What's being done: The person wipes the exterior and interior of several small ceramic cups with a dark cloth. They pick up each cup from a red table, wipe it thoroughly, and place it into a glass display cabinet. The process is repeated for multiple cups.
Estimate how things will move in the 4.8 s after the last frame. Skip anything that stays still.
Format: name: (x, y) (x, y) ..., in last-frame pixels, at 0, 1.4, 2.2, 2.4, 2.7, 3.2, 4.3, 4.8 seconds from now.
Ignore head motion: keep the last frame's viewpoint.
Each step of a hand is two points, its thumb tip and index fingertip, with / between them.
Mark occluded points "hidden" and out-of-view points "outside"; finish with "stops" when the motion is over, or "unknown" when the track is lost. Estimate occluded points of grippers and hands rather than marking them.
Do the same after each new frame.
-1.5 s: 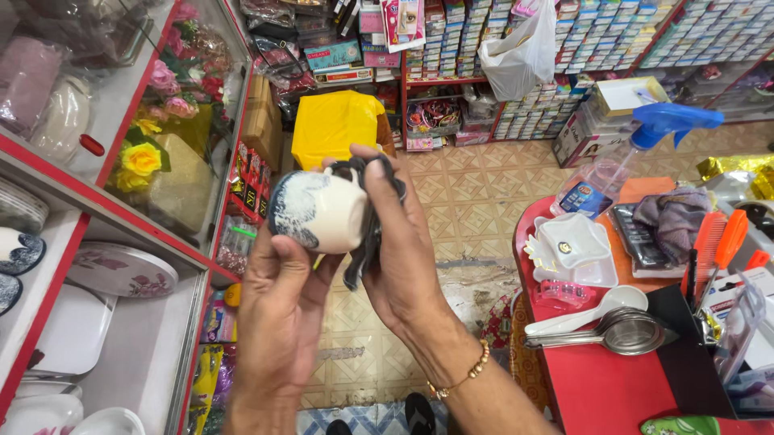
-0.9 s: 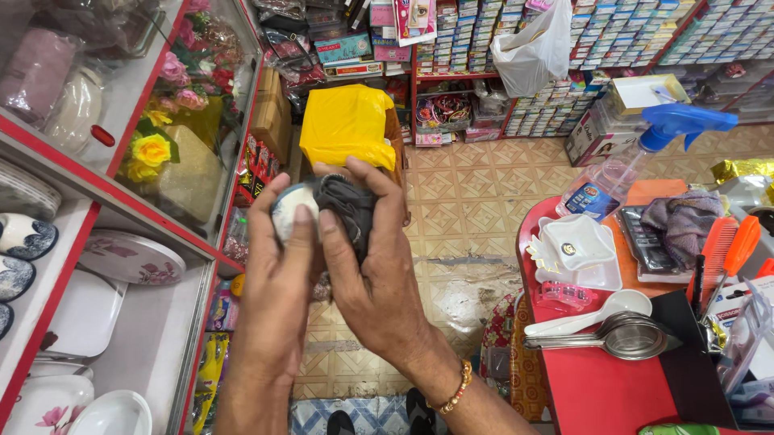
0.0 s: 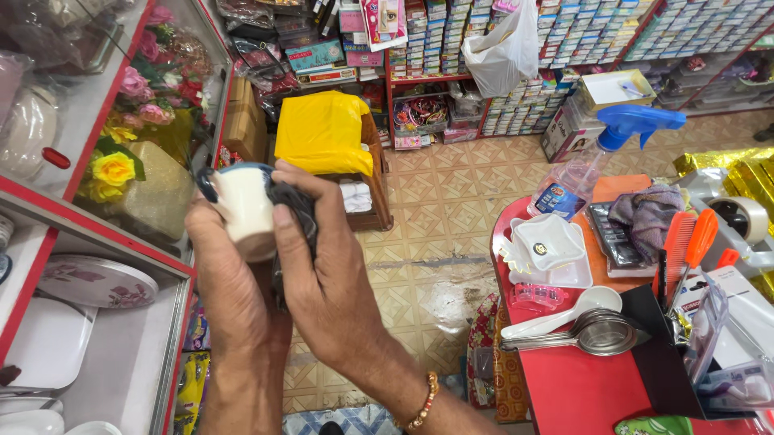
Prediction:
dark grey cloth: (294, 217) (165, 314) outside outside outside outside outside outside
white cup with blue pattern: (246, 208) outside outside outside outside outside outside outside
left hand: (201, 202)/(243, 185) (77, 281)/(55, 252) outside outside outside outside outside outside
right hand: (286, 217)/(287, 185) (147, 335)/(115, 260) outside outside outside outside outside outside

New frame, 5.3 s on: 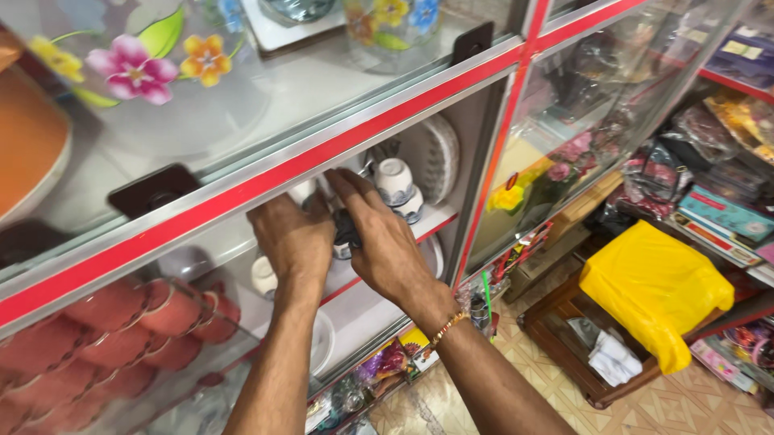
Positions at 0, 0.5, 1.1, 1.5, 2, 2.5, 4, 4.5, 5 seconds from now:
dark grey cloth: (345, 227) (305, 271) (313, 278) (328, 268) (379, 292) outside hidden hidden hidden
white cup with blue pattern: (302, 192) (271, 248) (267, 248) (262, 262) (302, 297) hidden hidden hidden hidden
left hand: (325, 195)/(286, 172) (293, 263)/(245, 233) (286, 264)/(240, 231) (278, 275)/(247, 241) (380, 331)/(371, 316) outside unknown
right hand: (363, 238)/(331, 169) (328, 273)/(278, 230) (342, 289)/(293, 244) (314, 276)/(321, 231) (372, 324)/(387, 270) outside unknown

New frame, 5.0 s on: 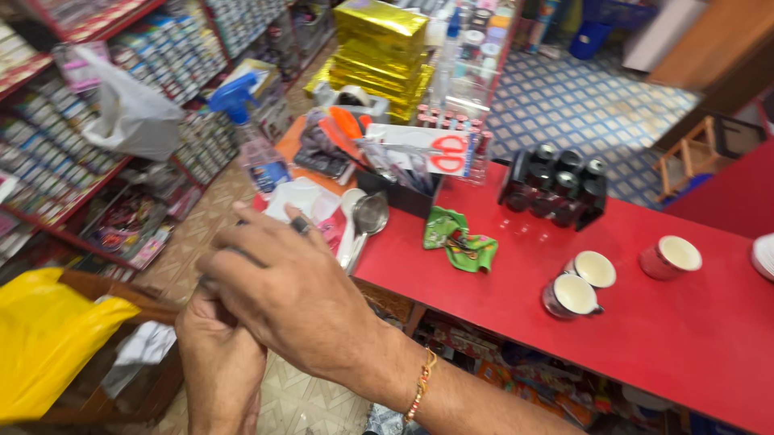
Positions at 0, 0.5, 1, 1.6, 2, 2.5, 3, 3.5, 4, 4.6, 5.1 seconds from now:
dark grey cloth: (299, 226) (188, 277) (226, 318) (157, 293) (170, 316) (80, 321) (82, 401) outside outside outside outside
white cup with blue pattern: (298, 259) (108, 284) (146, 278) (100, 334) (42, 383) (101, 354) (35, 415) outside outside hidden outside
left hand: (265, 284)/(261, 278) (137, 334)/(127, 325) (198, 328)/(182, 298) (161, 307)/(111, 334) (120, 342)/outside (131, 371)/(75, 326) (123, 424)/outside outside outside unknown
right hand: (225, 284)/(226, 263) (195, 239)/(166, 240) (212, 225)/(168, 265) (163, 282)/(131, 290) (153, 332)/(155, 295) (151, 366)/(137, 367) outside/(54, 418) outside outside unknown

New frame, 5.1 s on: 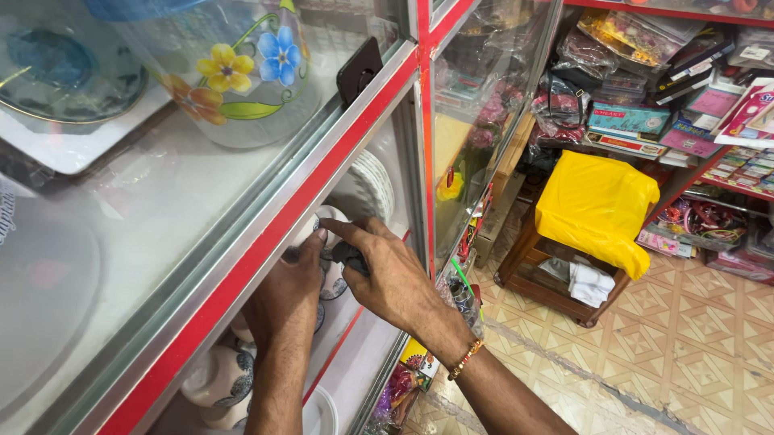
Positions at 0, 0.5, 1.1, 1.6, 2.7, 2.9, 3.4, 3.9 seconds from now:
dark grey cloth: (351, 256) (366, 266) outside hidden hidden outside outside outside
left hand: (325, 239)/(289, 233) (340, 250)/(297, 237) (749, 430)/outside unknown
right hand: (356, 273)/(327, 220) (367, 280)/(347, 220) outside unknown

